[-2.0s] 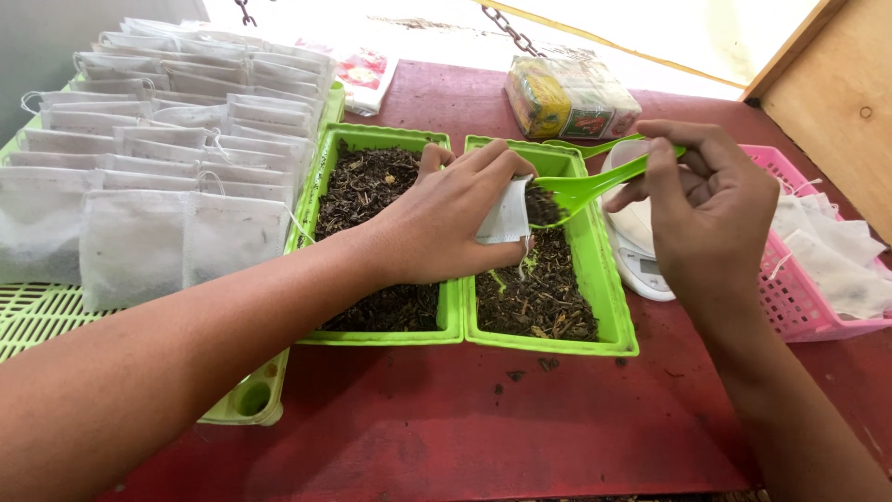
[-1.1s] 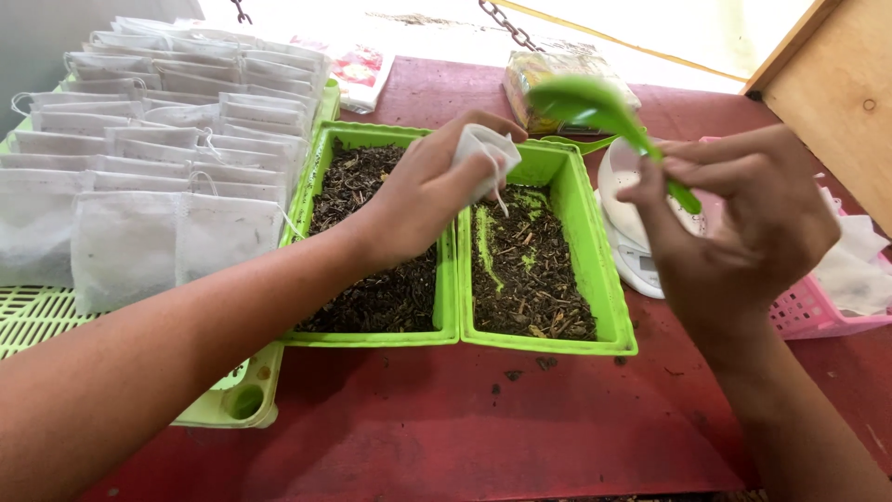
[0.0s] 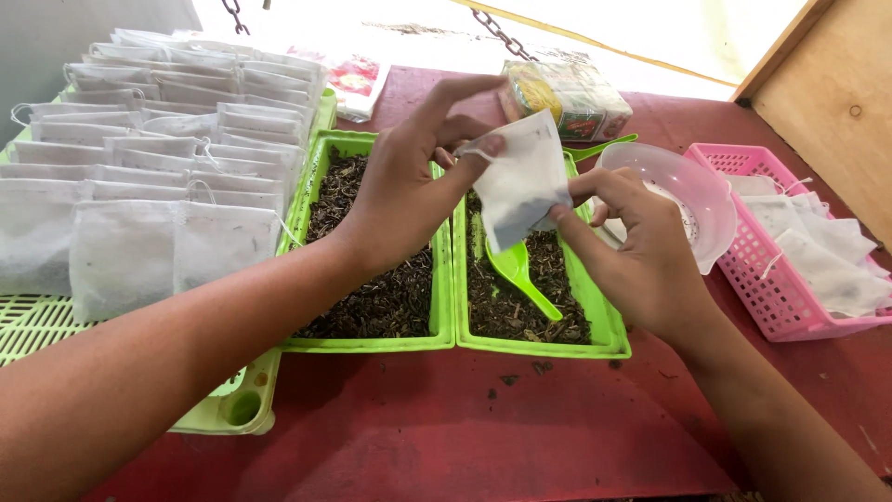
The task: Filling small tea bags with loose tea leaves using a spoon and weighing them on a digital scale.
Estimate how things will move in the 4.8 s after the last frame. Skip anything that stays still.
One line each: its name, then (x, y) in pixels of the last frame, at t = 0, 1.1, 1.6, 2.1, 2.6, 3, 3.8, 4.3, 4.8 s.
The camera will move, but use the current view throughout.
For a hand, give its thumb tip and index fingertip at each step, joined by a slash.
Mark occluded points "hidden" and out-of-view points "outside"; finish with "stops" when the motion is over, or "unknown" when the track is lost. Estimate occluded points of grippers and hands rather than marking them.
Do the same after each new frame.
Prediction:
white drawstring tea bag: (523, 179) (550, 156) (546, 154) (557, 170) (544, 178) (547, 173) (541, 158) (557, 153) (561, 152)
left hand: (503, 145)/(499, 82) (516, 200)/(517, 158) (511, 189)/(516, 182) (519, 179)/(516, 186) (520, 204)/(523, 183) (518, 187)/(522, 167) (511, 202)/(520, 181) (519, 201)/(517, 175) (523, 198)/(518, 192)
right hand: (554, 212)/(555, 204) (560, 193)/(553, 195) (563, 194)/(551, 195) (566, 191)/(540, 194) (558, 190)/(543, 190) (536, 209)/(531, 177) (538, 223)/(540, 182) (551, 213)/(536, 194) (555, 210)/(537, 190)

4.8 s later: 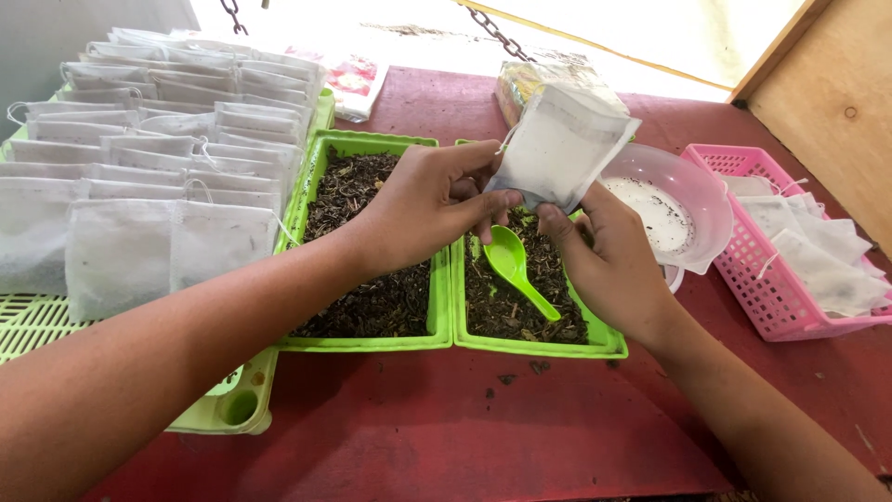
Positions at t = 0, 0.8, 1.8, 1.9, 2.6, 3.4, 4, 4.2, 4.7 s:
white drawstring tea bag: (560, 151) (543, 156) (549, 175) (546, 179) (545, 175) (531, 172) (539, 159) (537, 164) (543, 168)
left hand: (522, 196)/(517, 190) (512, 203)/(512, 203) (521, 217)/(518, 198) (522, 211)/(524, 197) (522, 204)/(524, 189) (512, 195)/(511, 188) (515, 201)/(513, 204) (514, 206)/(510, 209) (520, 213)/(518, 203)
right hand: (554, 208)/(535, 188) (557, 203)/(534, 174) (578, 201)/(549, 177) (579, 199)/(550, 170) (554, 194)/(538, 179) (544, 203)/(529, 203) (560, 199)/(529, 195) (552, 209)/(531, 186) (554, 217)/(541, 189)

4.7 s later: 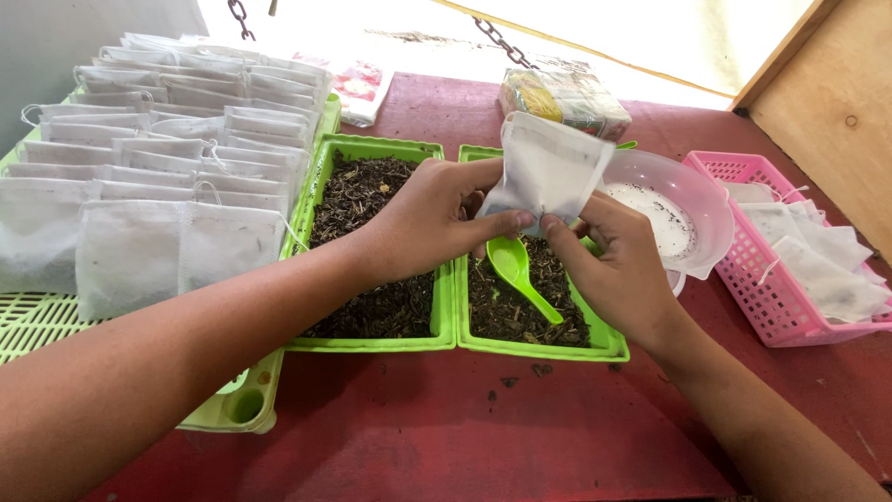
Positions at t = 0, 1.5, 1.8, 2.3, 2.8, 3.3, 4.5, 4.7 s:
white drawstring tea bag: (546, 173) (534, 179) (535, 175) (532, 189) (529, 183) (529, 166) (518, 199) (519, 197)
left hand: (524, 217)/(522, 208) (524, 214)/(527, 188) (522, 209)/(530, 178) (535, 215)/(533, 194) (522, 216)/(521, 223) (523, 199)/(528, 178) (531, 243)/(548, 196) (531, 246)/(549, 195)
right hand: (557, 222)/(544, 194) (532, 217)/(546, 217) (533, 233)/(545, 219) (531, 235)/(539, 232) (537, 228)/(540, 224) (537, 220)/(562, 227) (535, 237)/(557, 240) (534, 236)/(553, 236)

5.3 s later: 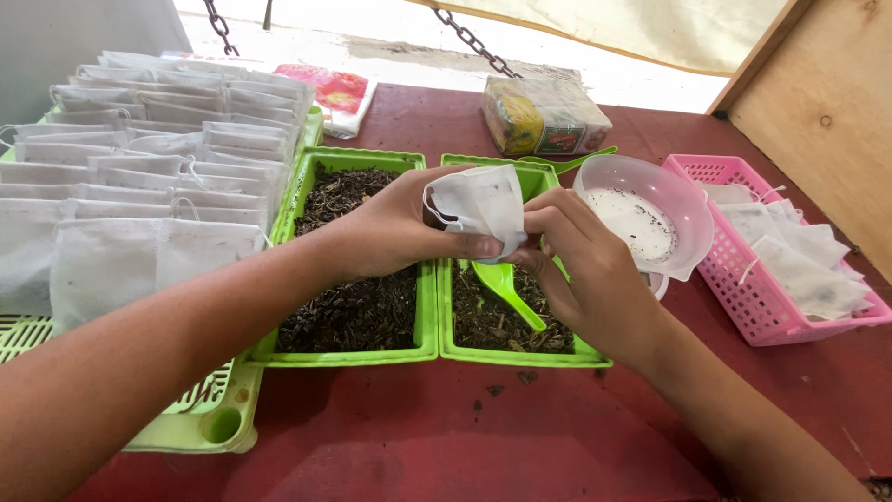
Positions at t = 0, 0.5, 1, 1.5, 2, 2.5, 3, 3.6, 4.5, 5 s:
white drawstring tea bag: (482, 209) (500, 207) (511, 192) (495, 216) (590, 240) (665, 200) (648, 206) (646, 222) stops
left hand: (498, 254)/(504, 209) (503, 225)/(518, 215) (494, 199)/(505, 186) (502, 212)/(505, 208) (565, 237)/(553, 224) (644, 192)/(631, 184) (631, 189)/(636, 166) (615, 154)/(599, 163) (616, 174)/(602, 163) (617, 177)/(599, 165)
right hand: (509, 242)/(515, 239) (517, 235)/(523, 238) (526, 222)/(536, 218) (529, 217)/(532, 206) (623, 201)/(632, 202) (705, 192)/(714, 197) (677, 212)/(690, 197) (698, 173)/(702, 178) (692, 181)/(698, 193) (693, 183)/(697, 191)

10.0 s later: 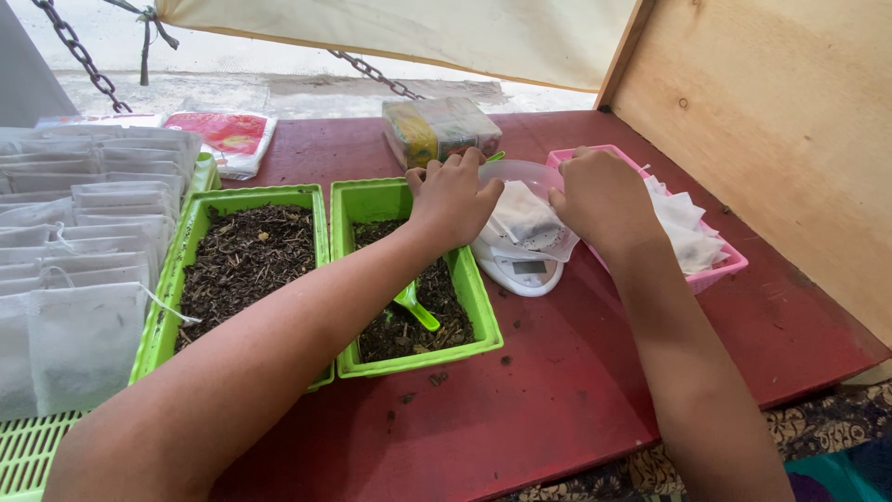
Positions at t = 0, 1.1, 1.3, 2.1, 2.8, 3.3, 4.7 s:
white drawstring tea bag: (523, 216) (523, 216) (523, 216) (523, 216) (523, 216) (523, 216) (525, 143)
left hand: (498, 177)/(484, 164) (498, 177)/(484, 164) (498, 177)/(484, 165) (498, 178)/(485, 164) (497, 177)/(484, 164) (499, 178)/(484, 164) (519, 141)/(508, 141)
right hand: (561, 190)/(574, 188) (557, 189)/(572, 185) (557, 188)/(572, 184) (558, 190)/(572, 186) (558, 191)/(573, 187) (557, 190)/(571, 186) (550, 136)/(536, 124)

